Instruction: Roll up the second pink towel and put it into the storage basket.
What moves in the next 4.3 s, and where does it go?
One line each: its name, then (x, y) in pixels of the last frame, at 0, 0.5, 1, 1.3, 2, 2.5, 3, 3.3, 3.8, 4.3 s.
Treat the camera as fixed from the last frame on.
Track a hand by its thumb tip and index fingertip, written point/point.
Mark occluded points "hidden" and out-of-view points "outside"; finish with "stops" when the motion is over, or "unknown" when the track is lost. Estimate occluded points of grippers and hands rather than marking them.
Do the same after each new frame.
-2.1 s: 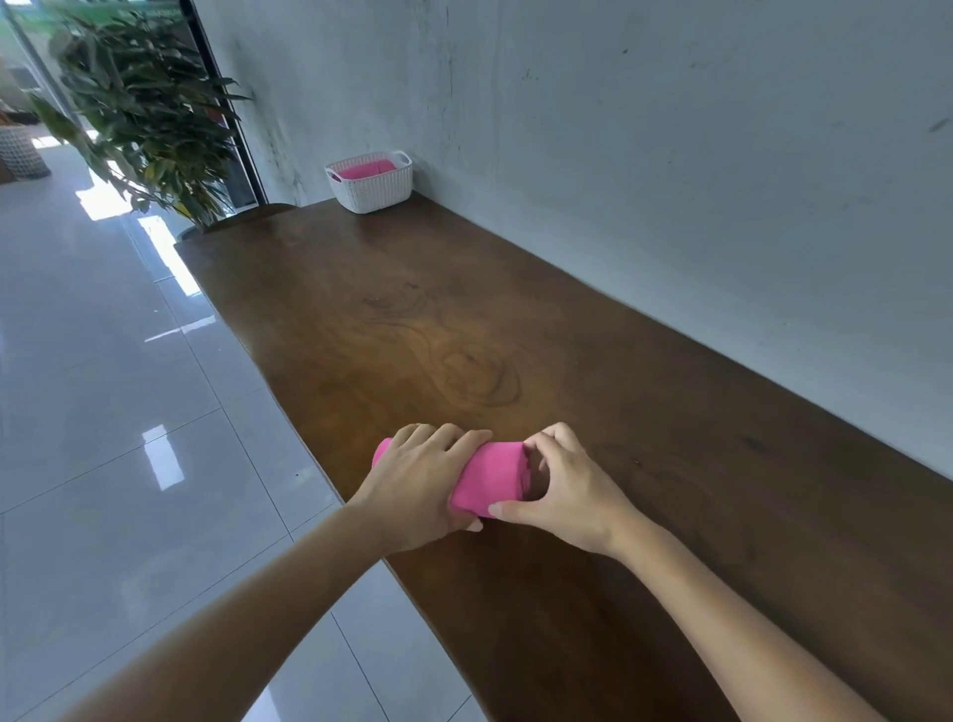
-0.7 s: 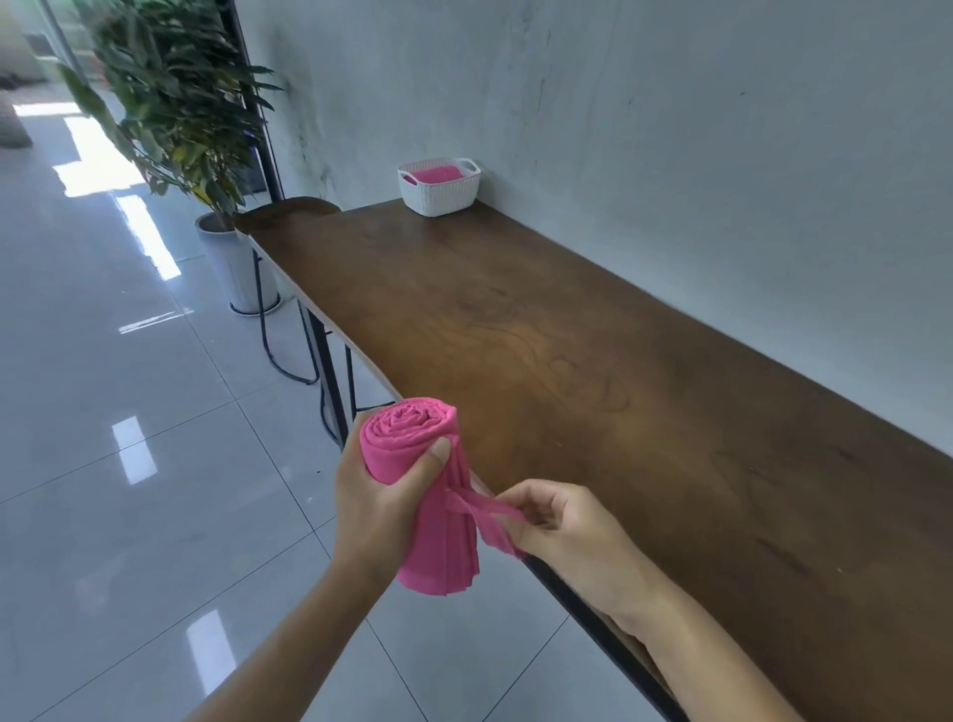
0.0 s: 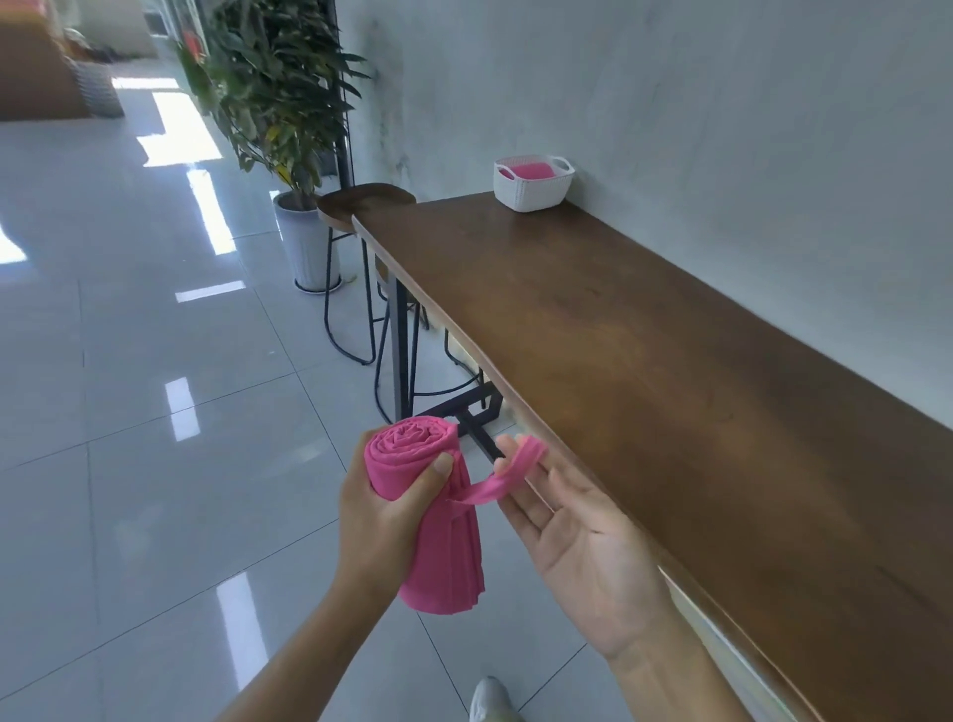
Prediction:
rolled pink towel: (430, 515) (395, 453) (446, 314) (498, 287) (549, 282) (542, 242) (516, 177) (529, 143) (547, 154) (542, 159)
left hand: (451, 463)/(424, 437) (428, 418)/(403, 394) (453, 256)/(466, 285) (511, 234)/(525, 262) (542, 290)/(556, 272) (539, 240)/(558, 228) (509, 176)/(514, 163) (527, 143)/(518, 132) (545, 161)/(533, 148) (543, 165)/(538, 158)
right hand: (546, 469)/(507, 441) (443, 404)/(447, 401) (450, 297)/(469, 277) (499, 271)/(519, 259) (575, 271)/(598, 252) (558, 237)/(570, 228) (551, 251)/(573, 248) (554, 271)/(582, 263) stops

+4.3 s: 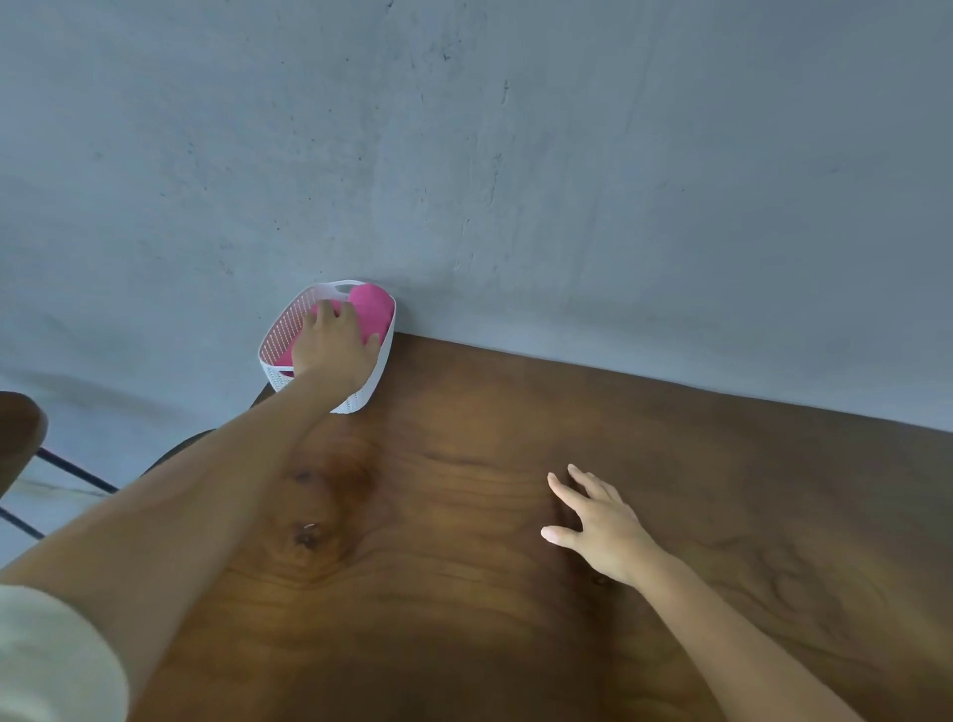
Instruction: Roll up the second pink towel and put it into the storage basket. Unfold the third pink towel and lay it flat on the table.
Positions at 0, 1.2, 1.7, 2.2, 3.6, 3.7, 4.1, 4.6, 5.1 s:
left hand: (370, 334)/(343, 318) (697, 626)/(685, 607) outside outside outside outside outside outside outside
right hand: (546, 526)/(550, 470) outside/(832, 716) outside outside outside outside outside outside outside

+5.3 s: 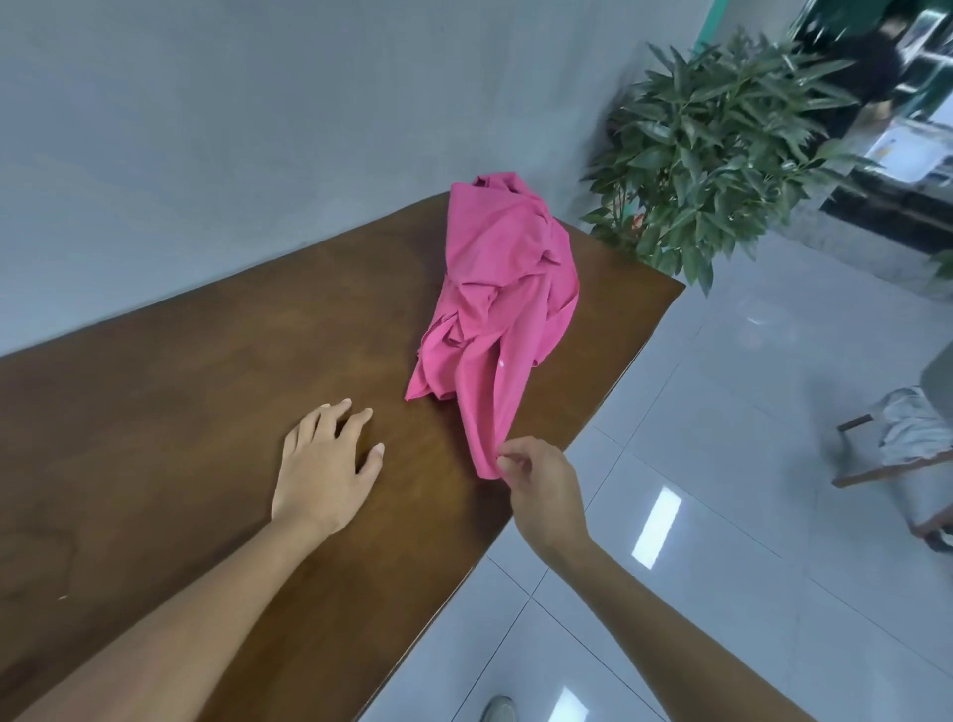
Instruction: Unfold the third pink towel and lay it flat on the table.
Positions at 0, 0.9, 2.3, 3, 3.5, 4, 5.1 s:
large pink towel with loop: (496, 305) (488, 324) (256, 294) (74, 523) (72, 517) (153, 502) outside
left hand: (375, 444)/(364, 412) (458, 382)/(461, 370) outside outside outside (145, 617)/(145, 627) outside
right hand: (506, 456)/(496, 451) (579, 361)/(574, 347) outside outside/(1, 331) (267, 439)/(280, 455) (335, 508)/(322, 511) (289, 712)/(283, 696)

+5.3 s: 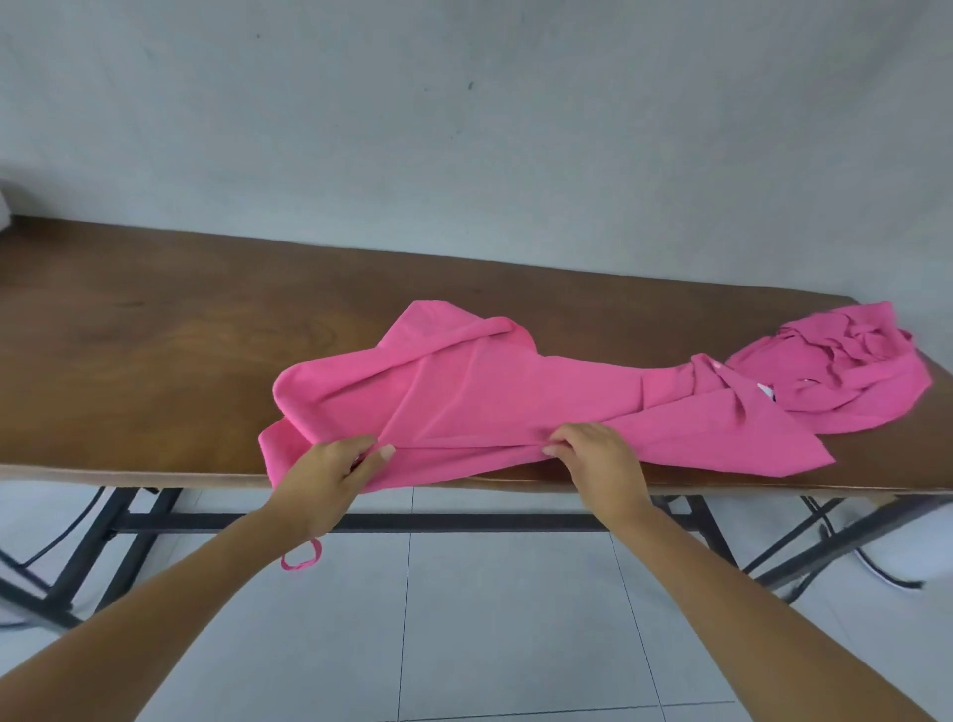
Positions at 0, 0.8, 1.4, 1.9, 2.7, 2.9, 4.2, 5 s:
large pink towel with loop: (499, 405) (401, 453) (367, 627) outside outside outside (236, 480) (291, 438)
left hand: (389, 447)/(352, 478) (292, 497)/(254, 509) (231, 661)/(185, 668) outside outside outside (136, 381)/(62, 390) (185, 367)/(145, 375)
right hand: (546, 447)/(556, 452) (494, 541)/(548, 574) outside outside (364, 691)/outside (314, 649)/(348, 703) (449, 406)/(462, 420) (446, 371)/(462, 384)

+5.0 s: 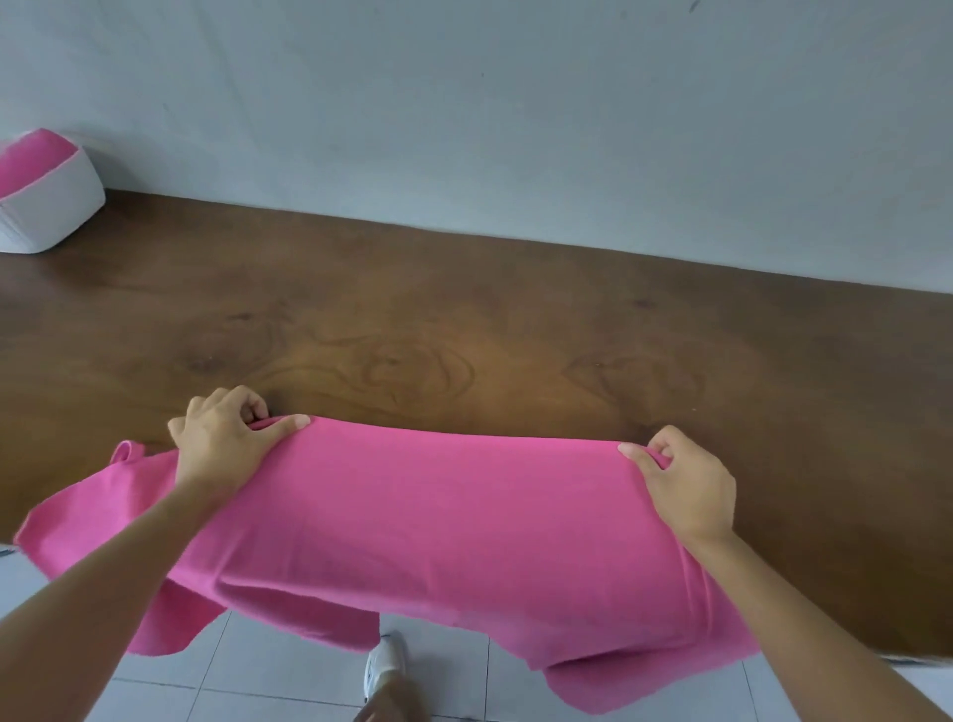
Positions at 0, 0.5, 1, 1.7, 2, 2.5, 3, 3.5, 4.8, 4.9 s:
large pink towel with loop: (439, 536) (422, 467) (432, 381) (446, 317) (445, 317) (441, 339) (426, 401) (426, 401) (410, 404) (409, 401)
left hand: (305, 418)/(262, 428) (328, 326)/(292, 335) (353, 259)/(321, 268) (373, 221)/(339, 221) (373, 217)/(334, 218) (366, 223)/(335, 210) (327, 298)/(304, 279) (274, 410)/(251, 384) outside outside
right hand: (630, 443)/(653, 466) (600, 361)/(620, 379) (588, 299)/(603, 314) (581, 244)/(597, 258) (578, 240)/(599, 256) (575, 251)/(599, 247) (488, 303)/(504, 285) (369, 394)/(384, 369) (353, 418)/(370, 388) (352, 419)/(371, 388)

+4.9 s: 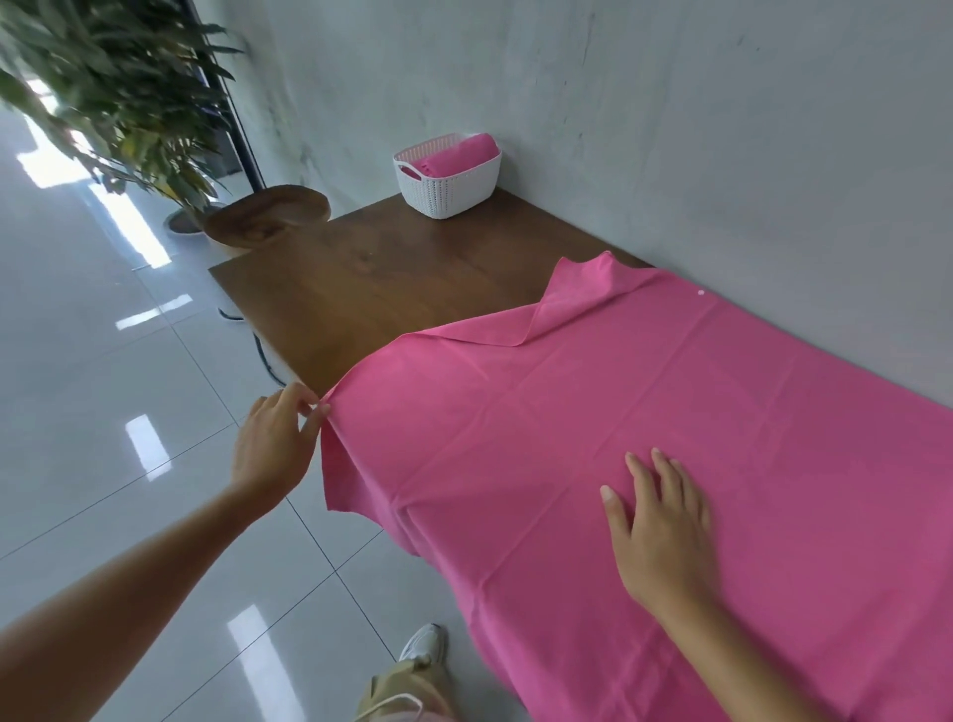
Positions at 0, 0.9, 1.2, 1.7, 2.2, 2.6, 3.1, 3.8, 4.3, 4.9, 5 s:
large pink towel with loop: (663, 499) (668, 506) (668, 506) (645, 504) (645, 504) (636, 505) (652, 498) (671, 485) (640, 418) (615, 370) (611, 390)
left hand: (322, 405)/(313, 410) (322, 388)/(314, 394) (346, 409)/(336, 404) (423, 356)/(417, 357) (555, 294)/(542, 286) (571, 273)/(559, 269) (609, 303)/(609, 299) (615, 303)/(607, 301) (578, 219)/(573, 226) (569, 220)/(569, 211) (579, 244)/(577, 239)
right hand: (612, 489)/(635, 465) (612, 493)/(636, 463) (616, 489)/(636, 463) (639, 465)/(649, 455) (637, 423)/(649, 408) (636, 412)/(644, 409) (664, 384)/(649, 383) (676, 316)/(672, 318) (639, 248)/(645, 235) (571, 273)/(595, 251) (576, 279)/(598, 259)

